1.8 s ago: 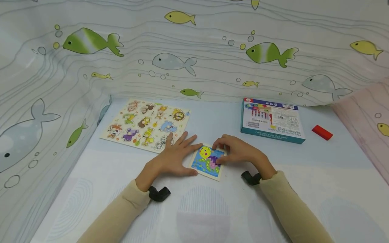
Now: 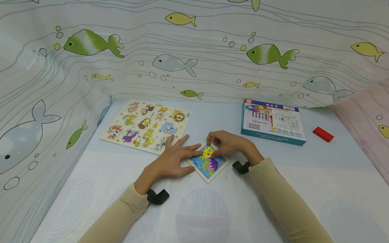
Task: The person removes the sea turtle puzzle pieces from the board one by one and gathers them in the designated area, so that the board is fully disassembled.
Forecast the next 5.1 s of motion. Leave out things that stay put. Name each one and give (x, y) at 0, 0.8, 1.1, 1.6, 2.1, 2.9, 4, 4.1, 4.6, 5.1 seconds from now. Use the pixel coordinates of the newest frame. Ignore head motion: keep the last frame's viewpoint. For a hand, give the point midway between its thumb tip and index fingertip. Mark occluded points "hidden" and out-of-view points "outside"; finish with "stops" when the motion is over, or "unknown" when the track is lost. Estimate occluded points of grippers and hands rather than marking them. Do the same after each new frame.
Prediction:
blue and yellow corner puzzle piece: (208, 150) (207, 150) (207, 150) (208, 150) (208, 149) (210, 143) (208, 128) (206, 126) (204, 121) (203, 120)
blue and yellow edge puzzle piece: hidden hidden hidden (215, 156) (215, 156) (213, 155) (207, 154) stops
right hand: (206, 152) (206, 152) (206, 152) (205, 151) (204, 148) (207, 140) (203, 127) (203, 126) (200, 120) (201, 118)

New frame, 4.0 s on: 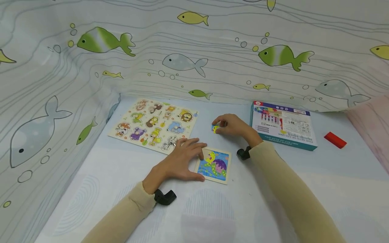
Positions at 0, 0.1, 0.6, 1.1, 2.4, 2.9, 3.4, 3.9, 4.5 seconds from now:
blue and yellow corner puzzle piece: (216, 129) (214, 127) (212, 122) stops
blue and yellow edge puzzle piece: (215, 155) (215, 155) (215, 155) (215, 155) (216, 154) (216, 154) (215, 154) (217, 144) (221, 134)
right hand: (211, 128) (210, 126) (207, 121) (209, 119) (210, 155) (211, 155) (209, 153) (213, 142) (218, 131)

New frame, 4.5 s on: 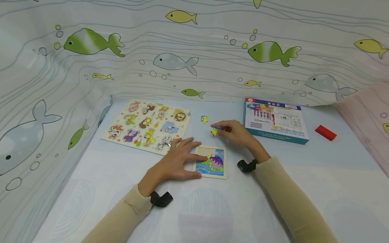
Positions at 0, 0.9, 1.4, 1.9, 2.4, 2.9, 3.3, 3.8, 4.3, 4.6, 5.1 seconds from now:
blue and yellow edge puzzle piece: (215, 132) (216, 124) (214, 123) (214, 121) stops
teal and white cardboard box: (275, 120) (275, 120) (275, 120) (275, 120) (275, 120) (275, 120) (282, 120) (285, 120) stops
right hand: (212, 130) (212, 126) (212, 124) (212, 122) (213, 120) (216, 118) (223, 119) (226, 125) (216, 150) (215, 157) (215, 158)

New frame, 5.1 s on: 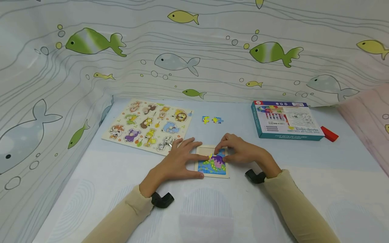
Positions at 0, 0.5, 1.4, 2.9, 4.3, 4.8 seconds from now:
blue and purple corner puzzle piece: (221, 153) (221, 152) (220, 152) (224, 145) (230, 124) (230, 122)
right hand: (216, 159) (217, 158) (214, 155) (220, 147) (227, 125) (228, 123)

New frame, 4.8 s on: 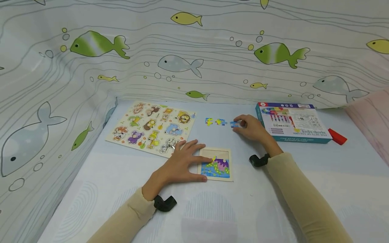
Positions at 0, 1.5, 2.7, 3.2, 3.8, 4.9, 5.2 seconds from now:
blue puzzle piece with yellow tab: hidden hidden (207, 162) (207, 162) (207, 162) (206, 160) (209, 152)
right hand: (231, 125) (218, 121) (206, 161) (207, 163) (208, 163) (204, 159) (208, 151)

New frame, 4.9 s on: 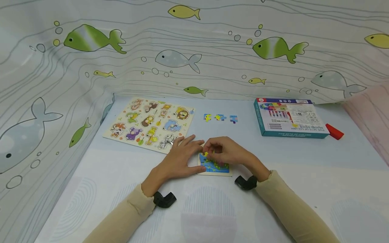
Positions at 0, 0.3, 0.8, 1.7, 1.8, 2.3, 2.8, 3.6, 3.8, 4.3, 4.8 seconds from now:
blue puzzle piece with yellow tab: (205, 157) (207, 148) (214, 138) (212, 134) (211, 133) (207, 127) stops
right hand: (202, 155) (207, 147) (212, 137) (209, 135) (208, 135) (205, 129) (205, 128) (211, 136) (212, 145) (214, 156) (212, 159)

